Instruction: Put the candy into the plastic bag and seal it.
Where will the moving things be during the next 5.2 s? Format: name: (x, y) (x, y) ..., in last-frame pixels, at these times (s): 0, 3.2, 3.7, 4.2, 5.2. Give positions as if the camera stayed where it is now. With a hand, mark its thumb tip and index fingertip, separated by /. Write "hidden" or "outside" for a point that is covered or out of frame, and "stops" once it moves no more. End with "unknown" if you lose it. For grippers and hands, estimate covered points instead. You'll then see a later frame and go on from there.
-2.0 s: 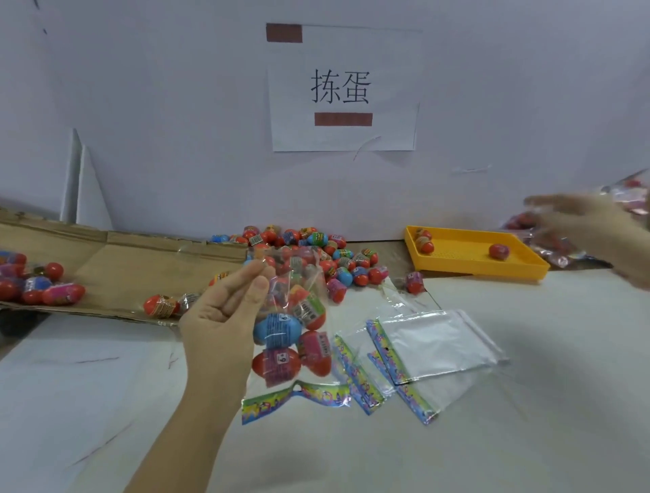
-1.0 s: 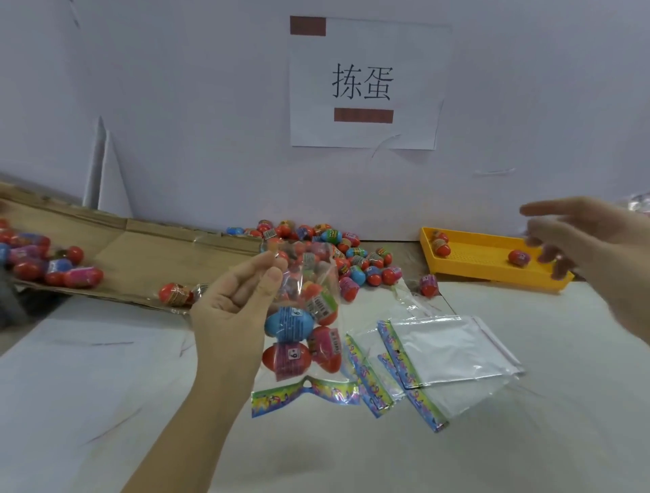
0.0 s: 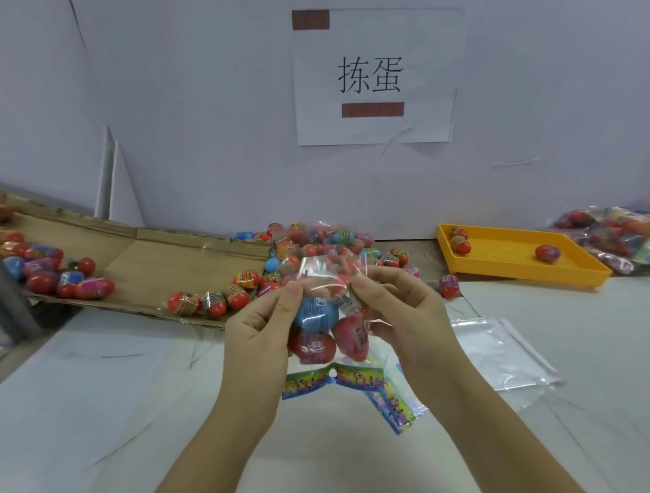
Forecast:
clear plastic bag with blue and red candy eggs: (327, 320) (354, 336) (501, 283) (637, 235) (637, 235)
right hand: (355, 286)/(346, 282) (386, 317)/(383, 290) unknown

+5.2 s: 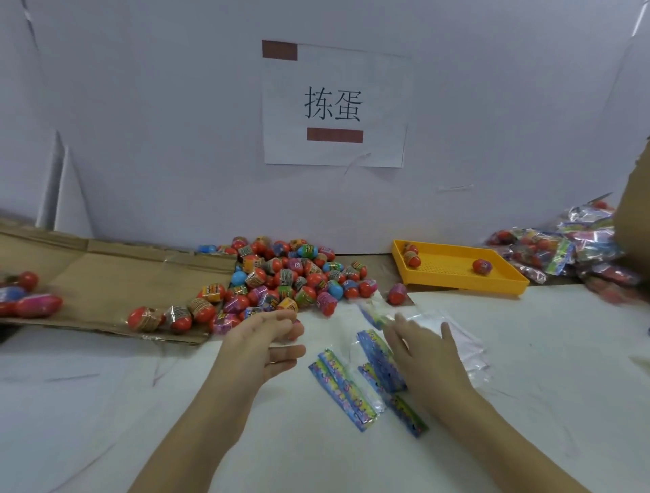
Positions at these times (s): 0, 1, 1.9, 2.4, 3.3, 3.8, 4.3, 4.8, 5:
clear plastic bag with colorful header: (391, 341) (279, 345) (301, 362) (256, 325) (284, 329) (292, 320) (272, 309) (223, 301) (213, 295)
red candy egg with pink wrapper: (326, 303) (326, 303) (303, 319) (290, 328) (298, 276) (283, 338) (262, 329) (227, 324) (223, 317)
left hand: (287, 323)/(297, 318) (275, 319)/(290, 308) (322, 336)/(319, 311) (267, 320)/(265, 305) (313, 337)/(305, 290) (305, 308)/(296, 276) (276, 295)/(270, 267) (234, 291)/(240, 293) (227, 282)/(234, 285)
right hand: (392, 336)/(378, 308) (296, 329)/(309, 283) (311, 330)/(291, 305) (272, 332)/(272, 318) (297, 282)/(303, 257) (293, 291)/(277, 309) (268, 315)/(266, 303) (285, 311)/(278, 289) (261, 345)/(265, 321)

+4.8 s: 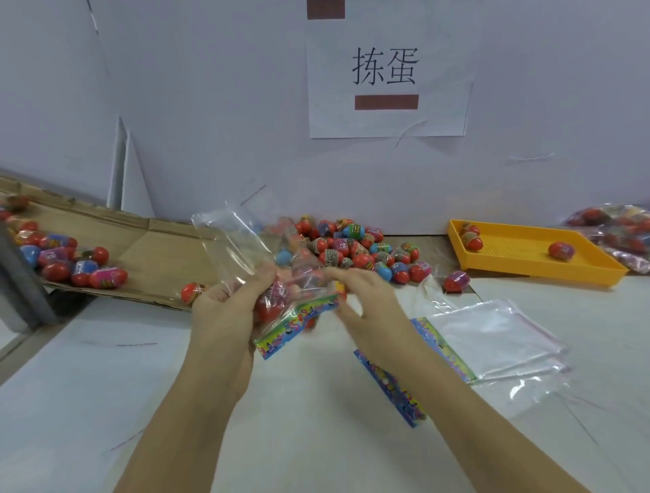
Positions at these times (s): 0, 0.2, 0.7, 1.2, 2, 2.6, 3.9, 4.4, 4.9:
clear plastic bag with colorful header: (266, 280) (257, 274) (300, 287) (335, 303) (339, 309) (336, 308) (329, 299) (339, 300) (339, 295)
red candy egg with pink wrapper: (271, 303) (267, 296) (289, 296) (328, 327) (336, 340) (330, 344) (320, 337) (327, 341) (324, 331)
red candy egg with olive-green wrapper: (310, 323) (307, 323) (400, 218) (363, 241) (353, 250) (342, 316) (307, 303) (321, 303) (341, 305)
red candy egg with pink wrapper: hidden (374, 286) (374, 286) (374, 286) (374, 286) hidden (367, 233) (364, 257) (353, 266)
left hand: (277, 270)/(284, 272) (270, 261)/(277, 264) (321, 299)/(304, 269) (368, 337)/(353, 290) (359, 310)/(359, 289) (335, 294)/(344, 287) (343, 309)/(329, 267) (354, 322)/(340, 265) (330, 293)/(336, 269)
right hand: (330, 292)/(323, 269) (305, 326)/(309, 302) (393, 221)/(405, 209) (373, 242)/(356, 219) (364, 239)/(363, 229) (356, 249)/(315, 268) (356, 254)/(368, 198) (377, 272)/(348, 246) (385, 245)/(382, 201)

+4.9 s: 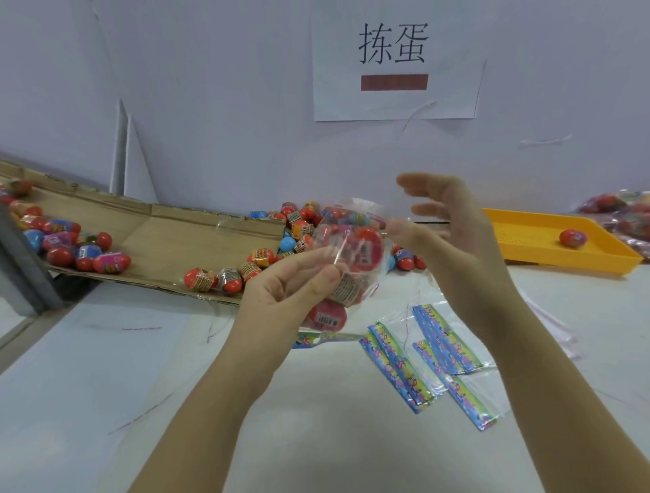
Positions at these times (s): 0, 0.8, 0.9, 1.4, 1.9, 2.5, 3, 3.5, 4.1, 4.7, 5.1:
clear plastic bag with colorful header: (343, 280) (319, 285) (307, 282) (304, 287) (321, 297) (330, 307) (338, 320) (338, 315) (348, 321) (353, 323) (346, 317)
red candy egg with pink wrapper: (327, 316) (310, 334) (304, 330) (305, 329) (318, 341) (323, 350) (333, 357) (332, 354) (346, 360) (354, 360) (354, 344)
red candy egg with olive-green wrapper: (345, 289) (316, 304) (309, 301) (305, 298) (328, 313) (341, 325) (346, 335) (343, 328) (361, 329) (371, 331) (363, 315)
red candy egg with pink wrapper: (357, 250) (310, 267) (297, 266) (273, 270) (305, 282) (320, 293) (338, 294) (353, 296) (364, 296) (370, 303) (355, 279)
red candy egg with gray-green wrapper: hidden (368, 283) (368, 283) (373, 263) (349, 246) (359, 263) (356, 268) (360, 253) (341, 263) (341, 274) (328, 330)
left hand: (333, 277)/(340, 254) (334, 284)/(328, 267) (320, 277)/(313, 273) (322, 266)/(320, 254) (352, 285)/(345, 260) (363, 302)/(354, 268) (362, 300)/(376, 277) (338, 277)/(363, 271) (350, 290)/(361, 279) (364, 325)/(375, 287) (349, 297)/(362, 252)
right hand: (391, 226)/(388, 181) (358, 231)/(350, 219) (371, 234)/(366, 219) (362, 269)/(357, 245) (358, 256)/(345, 224) (375, 261)/(348, 244) (357, 271)/(336, 250) (369, 249)/(363, 220) (344, 254)/(341, 237) (338, 263)/(336, 243) (336, 258)/(319, 228)

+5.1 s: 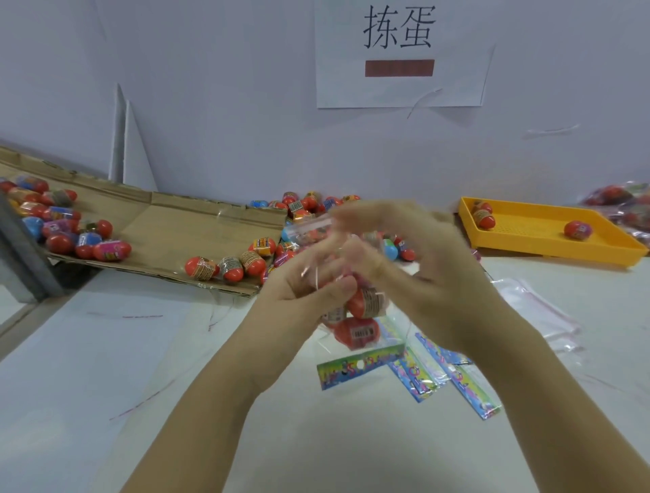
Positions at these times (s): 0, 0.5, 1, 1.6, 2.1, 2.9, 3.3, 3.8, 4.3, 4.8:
clear plastic bag with colorful header: (350, 305) (349, 270) (345, 276) (336, 275) (331, 258) (324, 275) (339, 282) (348, 320) (321, 299) (315, 293)
red candy egg with pink wrapper: (357, 332) (352, 297) (352, 309) (355, 303) (349, 286) (343, 304) (356, 310) (351, 356) (337, 323) (327, 323)
red candy egg with olive-green wrapper: (367, 303) (356, 268) (356, 271) (352, 270) (347, 245) (337, 257) (352, 283) (359, 324) (331, 286) (324, 289)
red candy egg with pink wrapper: (358, 267) (337, 232) (333, 233) (307, 247) (311, 229) (304, 253) (319, 265) (346, 294) (295, 269) (292, 271)
red candy egg with gray-green wrapper: (333, 316) (324, 289) (320, 299) (319, 303) (311, 282) (303, 305) (318, 311) (309, 318) (299, 325) (295, 325)
thin adhesive backing strip: hidden hidden hidden hidden hidden hidden hidden (343, 232) (487, 225) hidden
left hand: (353, 285)/(367, 239) (331, 254)/(331, 205) (328, 246)/(351, 262) (340, 257)/(346, 247) (314, 223)/(329, 218) (307, 248)/(308, 225) (301, 237)/(323, 230) (334, 260)/(335, 219) (262, 235)/(288, 216) (264, 237)/(285, 214)
right hand: (341, 244)/(323, 214) (346, 235)/(333, 240) (348, 235)/(339, 234) (348, 231)/(340, 225) (331, 264)/(332, 229) (326, 280)/(319, 237) (331, 253)/(352, 207) (352, 238)/(348, 234) (503, 203)/(501, 209) (454, 289)/(414, 271)

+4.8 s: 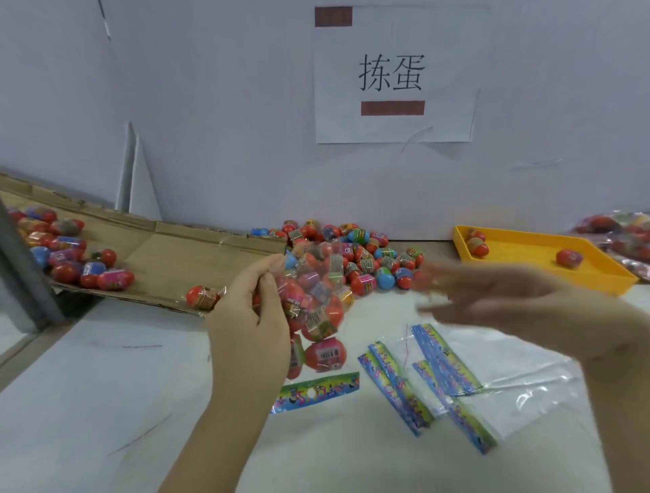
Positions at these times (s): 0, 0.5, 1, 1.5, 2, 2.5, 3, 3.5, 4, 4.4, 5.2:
clear plastic bag with colorful header: (313, 325) (327, 320) (318, 323) (326, 316) (332, 324) (342, 336) (338, 313) (341, 323) (347, 337) (357, 344) (353, 340)
red candy egg with pink wrapper: (325, 355) (348, 346) (333, 348) (344, 340) (349, 359) (343, 364) (360, 336) (361, 344) (366, 347) (379, 352) (373, 349)
red candy egg with olive-green wrapper: (322, 321) (341, 320) (328, 318) (343, 306) (351, 325) (351, 335) (351, 306) (355, 308) (361, 309) (372, 315) (369, 314)
red candy egg with pink wrapper: (291, 303) (308, 301) (301, 299) (307, 295) (317, 307) (332, 316) (315, 295) (317, 296) (320, 300) (325, 304) (329, 294)
red candy egg with gray-green wrapper: (294, 357) (308, 347) (295, 352) (304, 341) (312, 355) (321, 365) (317, 338) (319, 344) (322, 348) (331, 354) (331, 352)
left hand: (265, 270)/(285, 249) (280, 268)/(292, 246) (309, 290)/(313, 283) (285, 271)/(297, 248) (303, 278)/(322, 256) (319, 289)/(337, 260) (298, 274)/(311, 251) (296, 284)/(311, 258) (301, 279)/(327, 270) (298, 286)/(312, 310) (342, 322)/(316, 314)
right hand: (447, 322)/(408, 303) (328, 303)/(318, 286) (315, 294)/(315, 275) (344, 274)/(341, 271) (344, 283)/(371, 232) (380, 273)/(387, 246) (352, 283)/(344, 281) (372, 280)/(365, 267) (393, 281)/(387, 274) (404, 281)/(409, 282) (396, 289)/(404, 296)

